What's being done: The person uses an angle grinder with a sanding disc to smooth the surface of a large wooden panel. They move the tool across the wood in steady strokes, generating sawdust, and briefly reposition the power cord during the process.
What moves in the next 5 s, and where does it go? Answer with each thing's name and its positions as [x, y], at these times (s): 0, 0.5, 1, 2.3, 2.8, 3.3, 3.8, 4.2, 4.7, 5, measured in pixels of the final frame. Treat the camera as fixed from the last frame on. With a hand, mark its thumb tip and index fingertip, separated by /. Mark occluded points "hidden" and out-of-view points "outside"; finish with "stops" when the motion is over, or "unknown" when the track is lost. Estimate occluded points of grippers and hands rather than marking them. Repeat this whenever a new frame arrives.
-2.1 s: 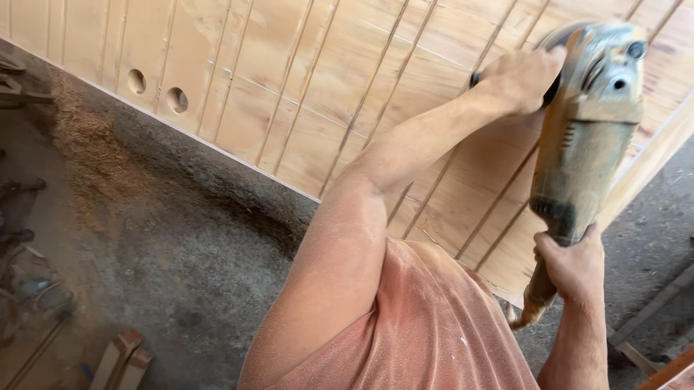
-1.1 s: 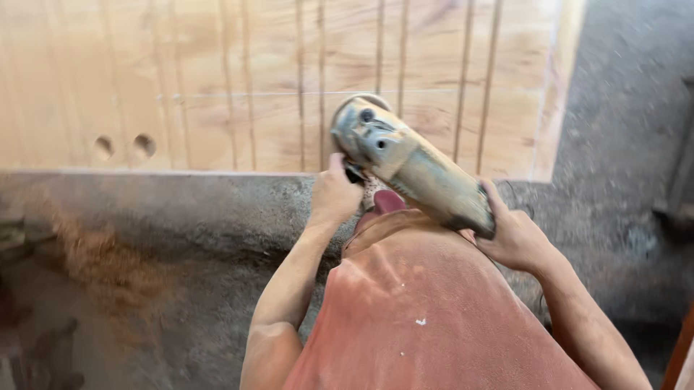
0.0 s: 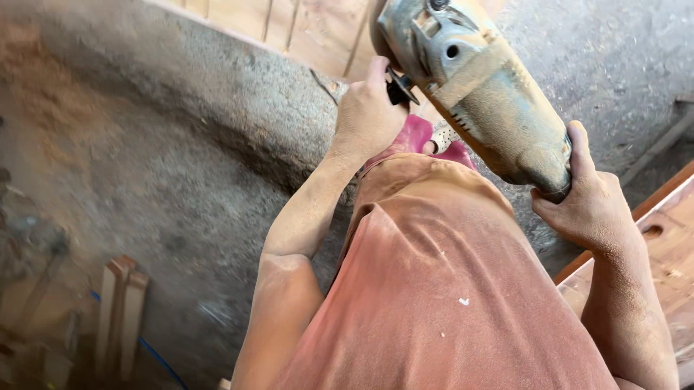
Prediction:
angle grinder with sanding disc: [483, 97] [335, 133] [304, 138] [264, 209] [144, 93] stops
black power cord: [478, 213] [478, 213] [478, 213] [478, 213] [311, 218] [337, 226] [441, 151] [424, 62] [488, 17] [452, 83]
left hand: [407, 91]/[393, 63] [349, 96]/[325, 68] [288, 90]/[278, 81] [387, 235]/[386, 223] [384, 226]/[386, 207] [467, 194]/[485, 165] [376, 170]/[375, 164] [392, 110]/[389, 88] [445, 64]/[442, 68] [436, 78]/[444, 73]
right hand: [537, 192]/[579, 119] [541, 179]/[554, 108] [459, 162]/[469, 132] [437, 165]/[416, 174] [514, 188]/[498, 174] [586, 201]/[541, 193] [535, 97]/[507, 93] [459, 135]/[451, 92] [473, 108]/[492, 32] [535, 31]/[503, 69]

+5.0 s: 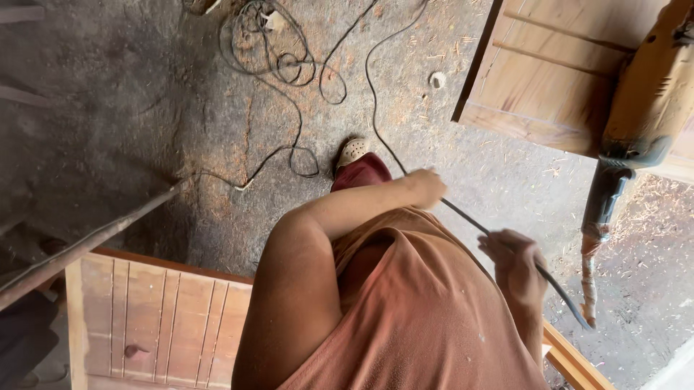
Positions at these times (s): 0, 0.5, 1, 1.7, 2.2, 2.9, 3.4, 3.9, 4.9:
angle grinder with sanding disc: [648, 97] [648, 97] [648, 97] [468, 135] [500, 195] [481, 147] [548, 133] [544, 140] [509, 129]
black power cord: [461, 213] [387, 173] [312, 161] [237, 201] [227, 190] [189, 123] [260, 52] [409, 157] [409, 157]
left hand: [432, 193]/[433, 194] [355, 121]/[362, 116] [301, 101]/[309, 104] [217, 148]/[225, 144] [224, 128]/[233, 119] [189, 46]/[195, 37] outside [519, 89]/[541, 90] [565, 169]/[563, 169]
right hand: [537, 241]/[500, 238] [582, 302]/[550, 286] [539, 264]/[543, 262] [490, 232]/[500, 233] [436, 285]/[469, 278] [418, 233]/[415, 232] [452, 213]/[442, 203] [429, 191]/[435, 194] [396, 164]/[398, 175]

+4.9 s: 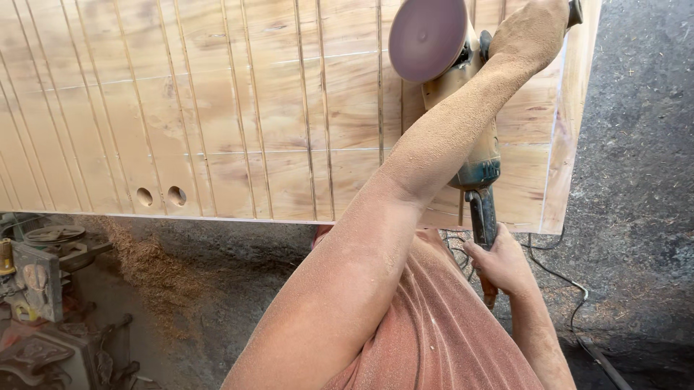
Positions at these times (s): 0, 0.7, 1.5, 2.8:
angle grinder with sanding disc: [464, 119] [437, 77] [425, 10] [385, 10]
left hand: [558, 16]/[560, 15] [310, 42]/[333, 14] [329, 13]/[323, 4] outside
right hand: [466, 245]/[484, 235] [440, 194]/[454, 176] [455, 102]/[488, 26] [381, 44]/outside

